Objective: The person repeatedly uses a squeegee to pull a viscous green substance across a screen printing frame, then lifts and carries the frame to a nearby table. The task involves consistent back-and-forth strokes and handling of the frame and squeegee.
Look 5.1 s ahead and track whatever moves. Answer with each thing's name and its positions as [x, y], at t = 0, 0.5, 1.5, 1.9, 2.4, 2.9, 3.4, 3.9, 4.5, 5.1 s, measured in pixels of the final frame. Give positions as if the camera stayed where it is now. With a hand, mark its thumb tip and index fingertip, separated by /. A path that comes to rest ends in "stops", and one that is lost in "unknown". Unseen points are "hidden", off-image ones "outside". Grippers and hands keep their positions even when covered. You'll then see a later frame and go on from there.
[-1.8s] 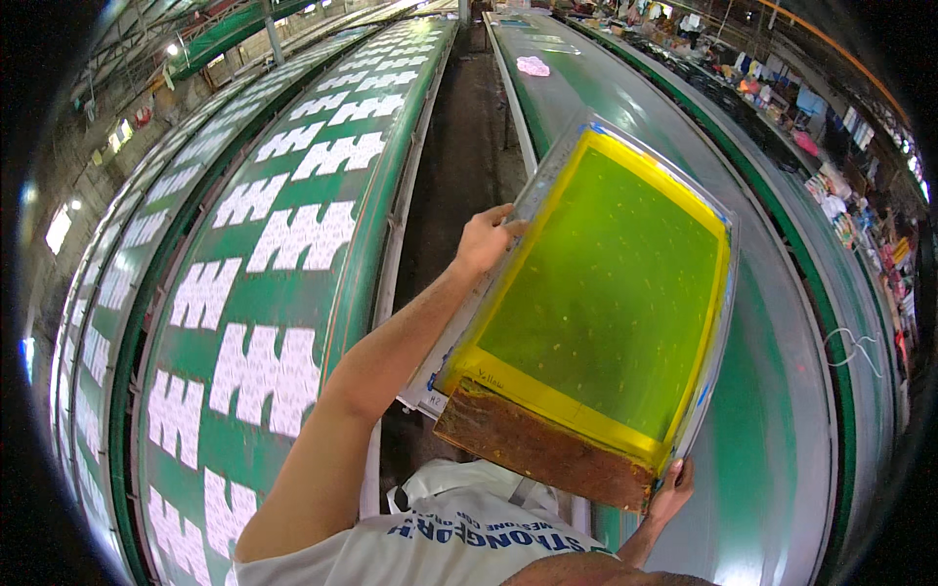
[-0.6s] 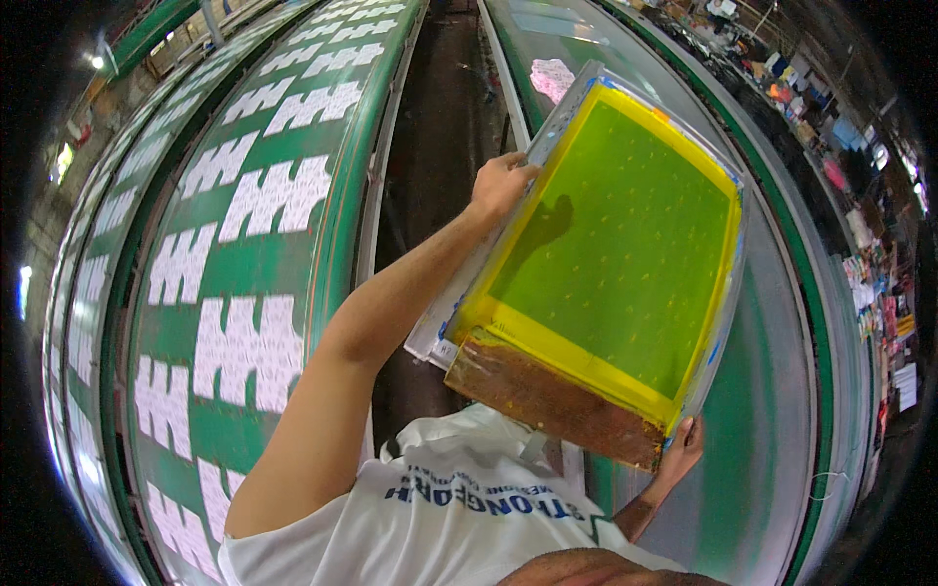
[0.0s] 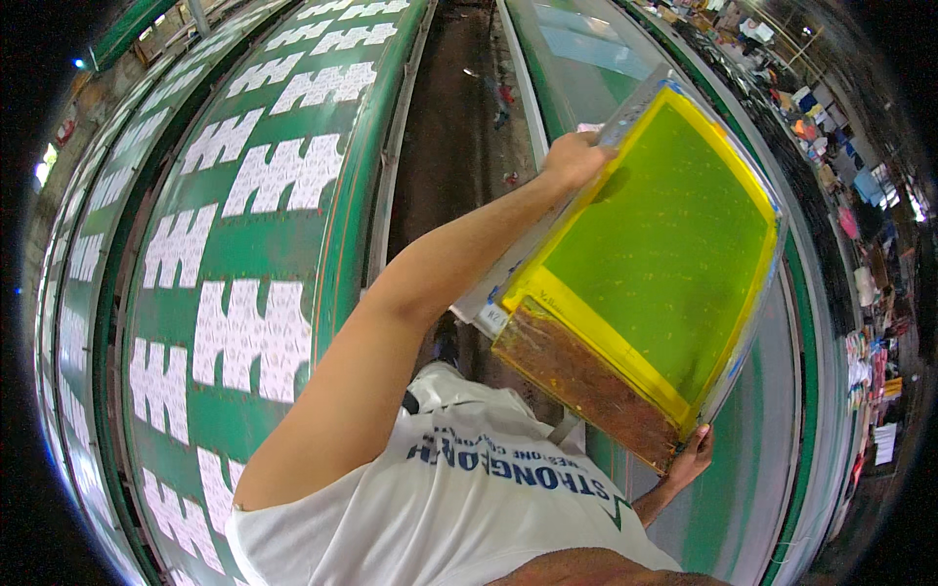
yellow-green screen printing frame with wooden squeegee: [655, 259] [643, 133] [579, 19] [568, 11] outside outside outside outside outside outside
left hand: [612, 156]/[598, 146] [608, 61]/[609, 62] outside/[550, 0] outside outside outside outside outside outside outside
right hand: [704, 425]/[710, 424] [706, 284]/[711, 298] [616, 68]/[633, 81] [605, 45]/[623, 57] [584, 19]/[597, 27] outside/[566, 3] outside outside outside outside

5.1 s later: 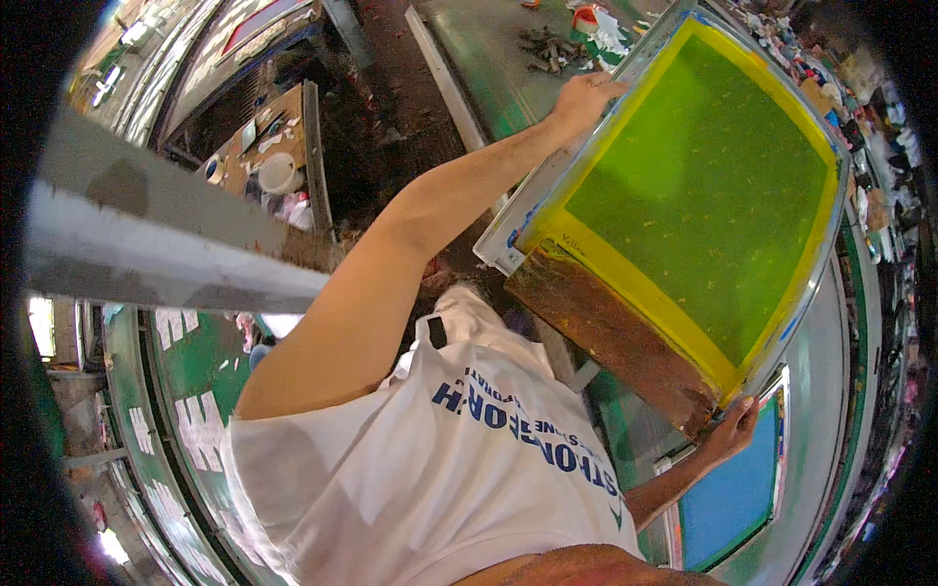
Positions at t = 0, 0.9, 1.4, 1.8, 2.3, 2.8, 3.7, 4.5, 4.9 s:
yellow-green screen printing frame with wooden squeegee: [692, 209] outside outside outside outside outside outside outside outside
left hand: [609, 100]/[621, 93] outside outside outside outside outside outside outside outside
right hand: [748, 400]/[755, 395] [695, 90]/[707, 95] [602, 16]/[621, 26] [586, 2]/[607, 11] outside outside outside outside outside

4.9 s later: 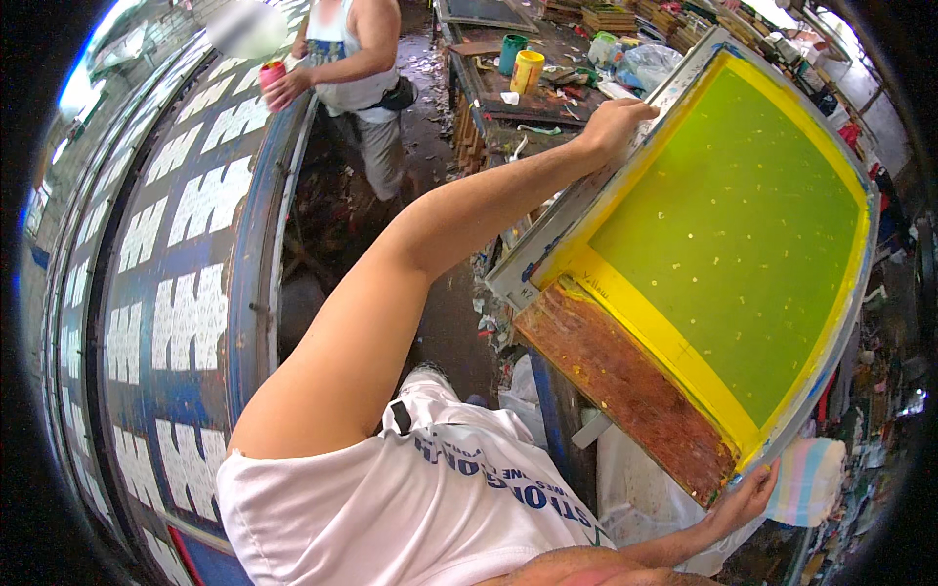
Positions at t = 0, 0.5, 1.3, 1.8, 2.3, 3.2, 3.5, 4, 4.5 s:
yellow-green screen printing frame with wooden squeegee: [718, 256] [650, 131] [614, 100] [612, 89] [613, 88] [672, 181] [669, 199] [674, 274] [675, 274]
dark mesh screen with wooden frame: [481, 10] [481, 10] [481, 10] [481, 10] [481, 10] [481, 10] [481, 10] [481, 10] [554, 23]
left hand: [650, 125]/[651, 120] [604, 54]/[611, 61] [568, 26]/[582, 36] [562, 17]/[577, 27] [573, 19]/[589, 29] [622, 122]/[622, 122] [626, 135]/[626, 132] [514, 91]/[509, 91] [511, 90]/[511, 92]
right hand: [764, 474]/[775, 464] [738, 332]/[749, 338] [718, 272]/[735, 280] [732, 267]/[747, 278] [726, 261]/[731, 274] [726, 366]/[702, 401] [689, 385]/[663, 412] [672, 405]/[648, 429] [667, 407]/[647, 424]

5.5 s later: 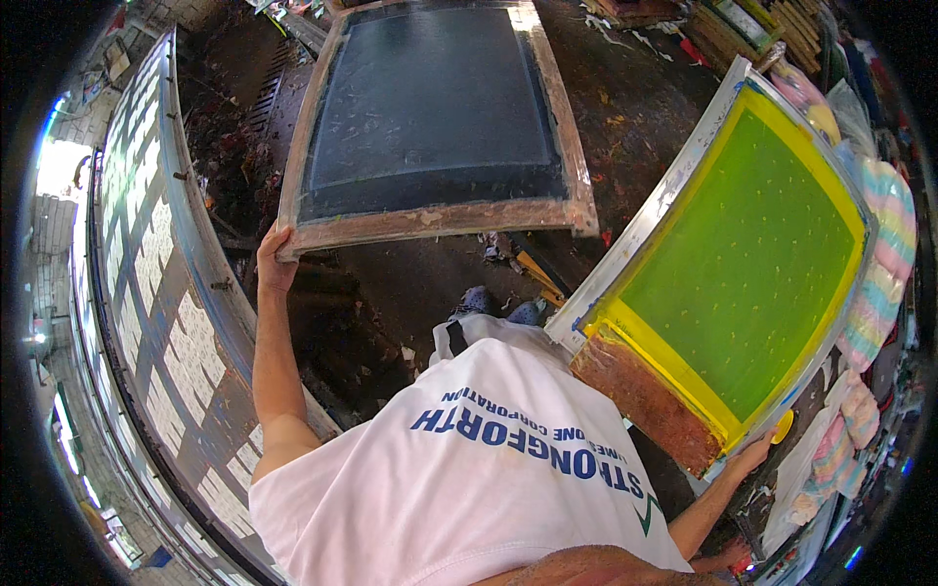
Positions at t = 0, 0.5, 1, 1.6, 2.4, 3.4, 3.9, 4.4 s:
yellow-green screen printing frame with wooden squeegee: [736, 271] [738, 274] [747, 277] [722, 294] [710, 234] [679, 202] [683, 198] [659, 203]
dark mesh screen with wooden frame: [435, 117] [411, 125] [430, 86] [479, 65] stops
left hand: [283, 228]/[294, 208] [242, 219]/[257, 198] [254, 117]/[268, 110] [310, 58]/[290, 56] [591, 146]/[578, 129] [578, 100]/[582, 120] [588, 106]/[586, 122] [569, 123]/[550, 116]
right hand: [778, 428]/[765, 423] [777, 430]/[763, 427] [772, 439]/[760, 436] [756, 449]/[738, 456] [747, 383]/[726, 380] [713, 320]/[705, 319] [722, 332]/[705, 319] [791, 346]/[779, 321]

